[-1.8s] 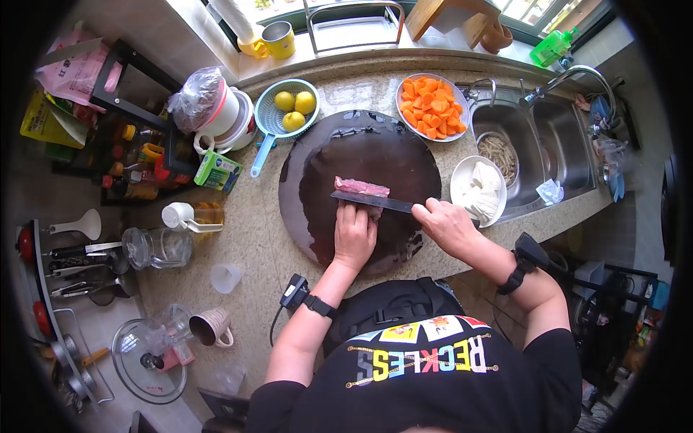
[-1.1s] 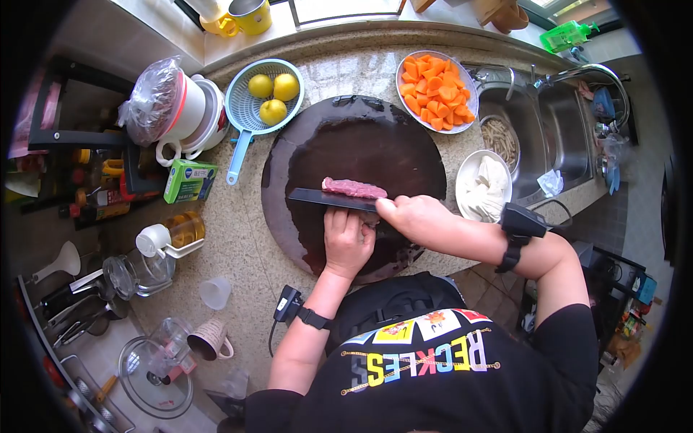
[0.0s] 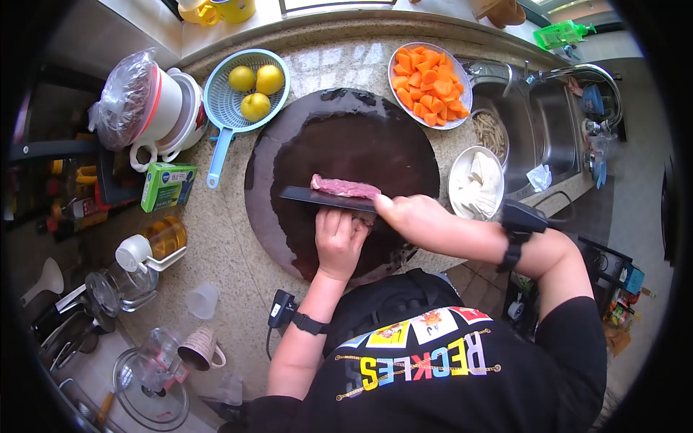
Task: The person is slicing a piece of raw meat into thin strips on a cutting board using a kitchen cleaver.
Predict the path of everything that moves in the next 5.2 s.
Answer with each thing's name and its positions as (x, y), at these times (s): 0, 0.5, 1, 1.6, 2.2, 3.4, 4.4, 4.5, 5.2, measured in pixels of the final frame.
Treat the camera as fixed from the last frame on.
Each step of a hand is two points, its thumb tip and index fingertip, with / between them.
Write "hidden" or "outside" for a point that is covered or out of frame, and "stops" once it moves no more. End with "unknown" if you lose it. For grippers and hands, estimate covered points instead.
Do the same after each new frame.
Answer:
kitchen cleaver: (331, 200) (351, 202) (356, 204) (321, 194) (344, 197) (388, 206) (386, 202) (386, 212) (369, 231)
piece of raw meat: (345, 200) (349, 203) (351, 206) (343, 206) (346, 209) (351, 218) (356, 221) (358, 224) (352, 221)
left hand: (359, 219)/(352, 200) (359, 223)/(353, 206) (359, 224)/(352, 205) (359, 226)/(350, 212) (354, 226)/(347, 212) (351, 234)/(352, 220) (359, 241)/(361, 221) (359, 242)/(357, 225) (359, 232)/(360, 220)
right hand: (392, 213)/(389, 203) (402, 213)/(396, 202) (397, 213)/(395, 201) (379, 207)/(377, 194) (400, 211)/(398, 201) (426, 235)/(435, 225) (423, 236)/(427, 226) (425, 247)/(428, 237) (420, 260)/(413, 244)

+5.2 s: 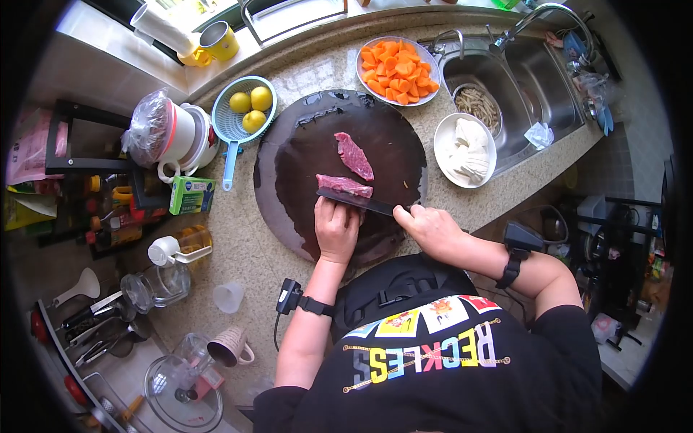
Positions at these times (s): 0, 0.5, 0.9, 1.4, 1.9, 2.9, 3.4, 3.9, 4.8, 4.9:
kitchen cleaver: (360, 202) (311, 188) (327, 189) (333, 191) (333, 191) (339, 188) (315, 180) (332, 178) (329, 181) (320, 176)
right hand: (414, 222)/(402, 208) (361, 203)/(363, 195) (378, 206)/(376, 197) (382, 205)/(380, 196) (385, 205)/(381, 194) (390, 203)/(385, 191) (360, 196)/(358, 184) (380, 196)/(377, 184) (376, 202)/(374, 191) (367, 199)/(365, 189)

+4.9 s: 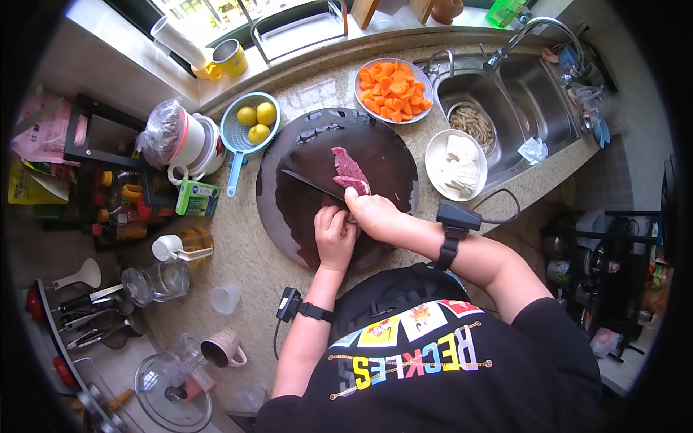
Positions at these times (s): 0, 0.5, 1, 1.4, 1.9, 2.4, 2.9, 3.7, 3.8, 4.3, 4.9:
kitchen cleaver: (316, 186) (363, 197) (358, 221) (312, 200) (309, 198) (320, 201) (323, 204) (325, 203) (347, 213) (350, 214) (354, 202)
right hand: (358, 209)/(357, 199) (406, 223)/(404, 212) (407, 240)/(401, 228) (361, 222)/(358, 212) (354, 217)/(353, 208) (365, 218)/(362, 210) (369, 219)/(368, 211) (367, 219)/(368, 211) (389, 230)/(387, 222) (393, 232)/(390, 224) (397, 224)/(396, 214)

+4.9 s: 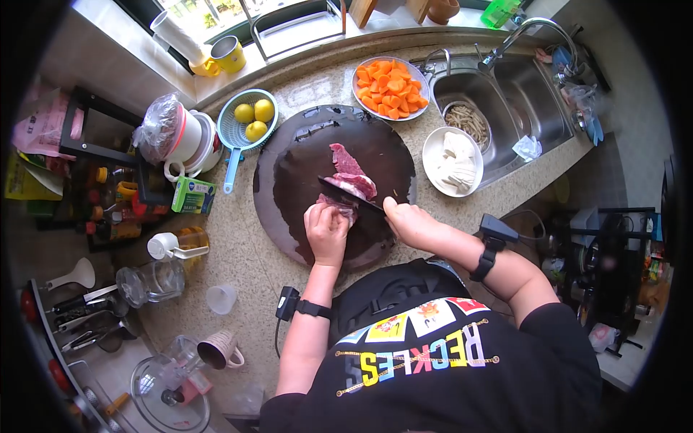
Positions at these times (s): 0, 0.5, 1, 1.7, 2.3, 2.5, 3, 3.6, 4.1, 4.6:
kitchen cleaver: (353, 197) (360, 209) (308, 184) (350, 207) (353, 219) (322, 204) (332, 210) (323, 204) (339, 210) (343, 212)
right hand: (396, 219)/(395, 209) (405, 231)/(402, 221) (347, 206)/(347, 195) (398, 233)/(392, 220) (401, 238)/(395, 227) (371, 222)/(367, 211) (380, 225)/(376, 213) (371, 219)/(367, 210) (383, 227)/(380, 218) (387, 228)/(384, 220)

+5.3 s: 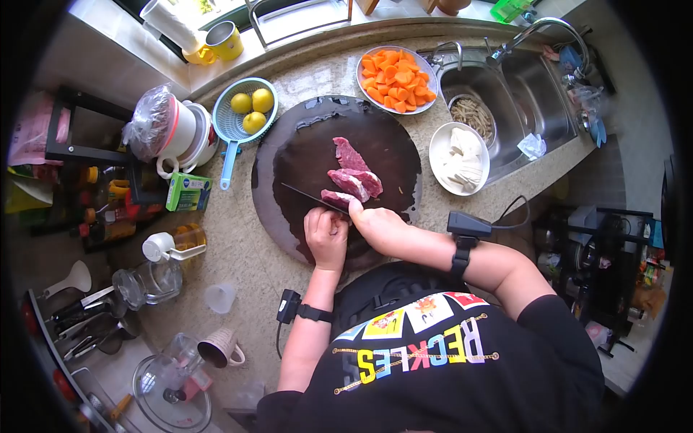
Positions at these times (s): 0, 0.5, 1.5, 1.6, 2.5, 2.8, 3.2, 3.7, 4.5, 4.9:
kitchen cleaver: (318, 201) (345, 188) (351, 198) (354, 204) (358, 228) (359, 226) (310, 211) (299, 206) (336, 216) (297, 205)
left hand: (338, 218)/(336, 214) (338, 220)/(336, 217) (333, 230)/(326, 219) (332, 231)/(324, 221) (345, 224)/(339, 213) (347, 222)/(341, 212) (342, 223)/(335, 210) (340, 218)/(329, 207) (341, 220)/(333, 212) (344, 221)/(333, 214)
right hand: (368, 220)/(365, 211) (389, 213)/(386, 200) (392, 223)/(394, 214) (394, 229)/(397, 220) (407, 241)/(402, 233) (406, 239)/(403, 231) (359, 227)/(357, 218) (346, 222)/(345, 214) (385, 235)/(382, 226) (347, 220)/(344, 210)

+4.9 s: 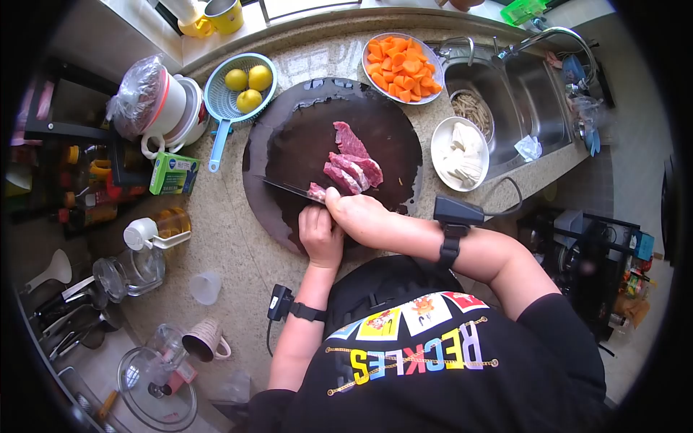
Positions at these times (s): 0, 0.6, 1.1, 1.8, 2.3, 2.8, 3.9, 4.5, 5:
kitchen cleaver: (292, 192) (309, 195) (304, 192) (353, 202) (358, 203) (356, 226) (298, 206) stops
piece of raw meat: (319, 205) (328, 211) (328, 210) (335, 211) (336, 215) (334, 212) (323, 208) (320, 206) (317, 205)
left hand: (341, 210)/(330, 203) (336, 211)/(330, 205) (337, 213)/(330, 203) (336, 211)/(332, 208) (322, 227)/(315, 220) (338, 225)/(335, 218) (336, 222)/(328, 211) stops
right hand: (345, 210)/(343, 200) (357, 216)/(358, 204) (351, 212)/(350, 202) (397, 224)/(394, 212) (397, 228)/(403, 220) (403, 244)/(397, 234) (352, 224)/(350, 215) (347, 221)/(344, 210) (341, 216)/(338, 205)

